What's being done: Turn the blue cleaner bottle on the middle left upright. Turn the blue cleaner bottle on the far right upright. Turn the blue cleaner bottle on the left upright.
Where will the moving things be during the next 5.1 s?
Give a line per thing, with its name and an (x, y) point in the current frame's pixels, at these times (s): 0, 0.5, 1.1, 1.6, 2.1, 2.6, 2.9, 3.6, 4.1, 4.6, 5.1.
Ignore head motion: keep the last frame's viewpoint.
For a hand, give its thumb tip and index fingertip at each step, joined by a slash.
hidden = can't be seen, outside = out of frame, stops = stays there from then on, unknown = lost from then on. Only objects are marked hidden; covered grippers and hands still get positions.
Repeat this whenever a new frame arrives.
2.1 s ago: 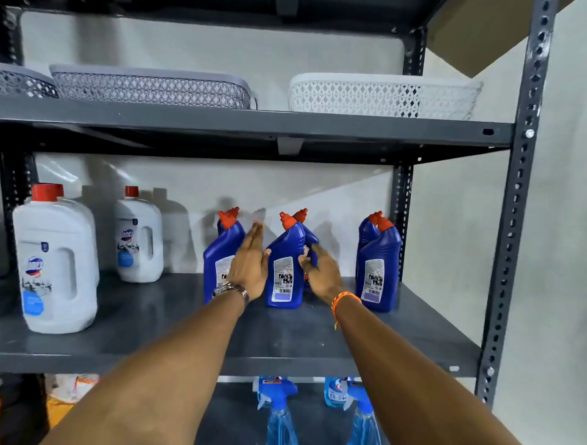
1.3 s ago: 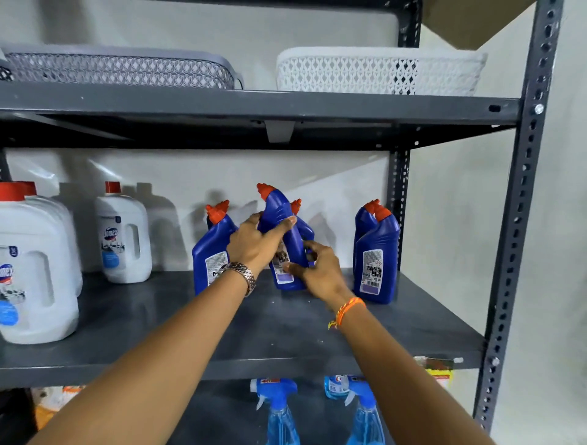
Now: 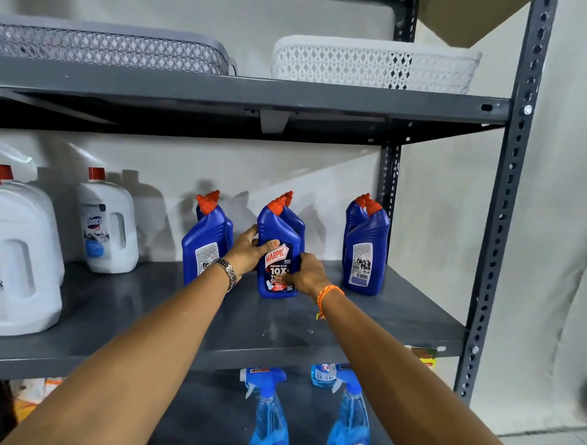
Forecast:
blue Harpic cleaner bottle: (366, 250) (366, 250) (368, 248) (376, 219) (375, 251) stops
blue Harpic cleaner bottle: (205, 246) (205, 246) (205, 246) (205, 246) (205, 246) (205, 246) (205, 246) (206, 251) (191, 217) (196, 247) (200, 248)
left hand: (279, 242)/(272, 230) (306, 227)/(300, 212) (357, 243)/(354, 234) (400, 212)/(375, 207) (381, 239)/(376, 232) (371, 232)/(355, 227) (218, 228)/(219, 214) (192, 240)/(191, 239) (191, 222)/(191, 205) (190, 230)/(196, 228) (188, 262)/(188, 259)
right hand: (277, 280)/(287, 264) (362, 261)/(388, 238) (369, 281)/(373, 264) (363, 269)/(389, 245) (373, 284)/(385, 258) (374, 277)/(395, 258) (325, 266)/(340, 238) (203, 282)/(212, 262) (182, 260)/(208, 237) (201, 262)/(217, 244) (207, 272)/(214, 260)

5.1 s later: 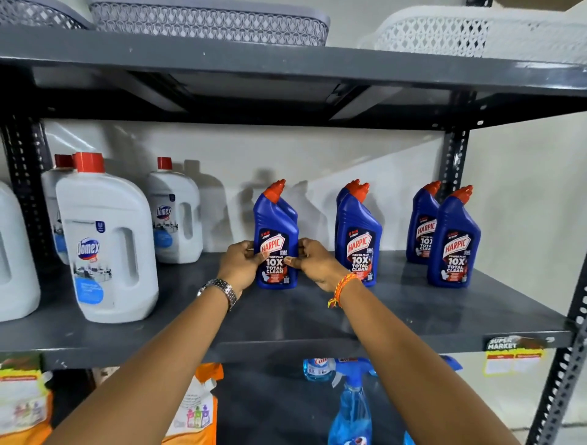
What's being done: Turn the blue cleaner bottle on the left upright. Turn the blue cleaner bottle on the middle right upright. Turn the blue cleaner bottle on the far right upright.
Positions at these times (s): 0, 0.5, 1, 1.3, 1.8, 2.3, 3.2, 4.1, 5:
blue Harpic cleaner bottle: (358, 239) (358, 239) (358, 239) (358, 239) (358, 239) (365, 240) (378, 260) (377, 255) (377, 255)
blue Harpic cleaner bottle: (454, 240) (454, 240) (454, 240) (454, 240) (454, 240) (454, 240) (454, 240) (466, 247) (485, 257)
blue Harpic cleaner bottle: (276, 239) (278, 252) (279, 260) (279, 261) (271, 260) stops
left hand: (268, 253)/(265, 250) (267, 271)/(263, 263) (267, 276)/(263, 267) (266, 278)/(261, 268) (350, 264)/(337, 244) (361, 263)/(349, 258) (377, 285)/(350, 265) (464, 268)/(447, 266) (484, 277)/(464, 272)
right hand: (286, 263)/(288, 251) (289, 280)/(292, 266) (291, 286)/(294, 268) (291, 286)/(293, 270) (373, 267)/(389, 249) (375, 267)/(372, 254) (400, 290)/(397, 269) (477, 269)/(474, 254) (496, 280)/(493, 264)

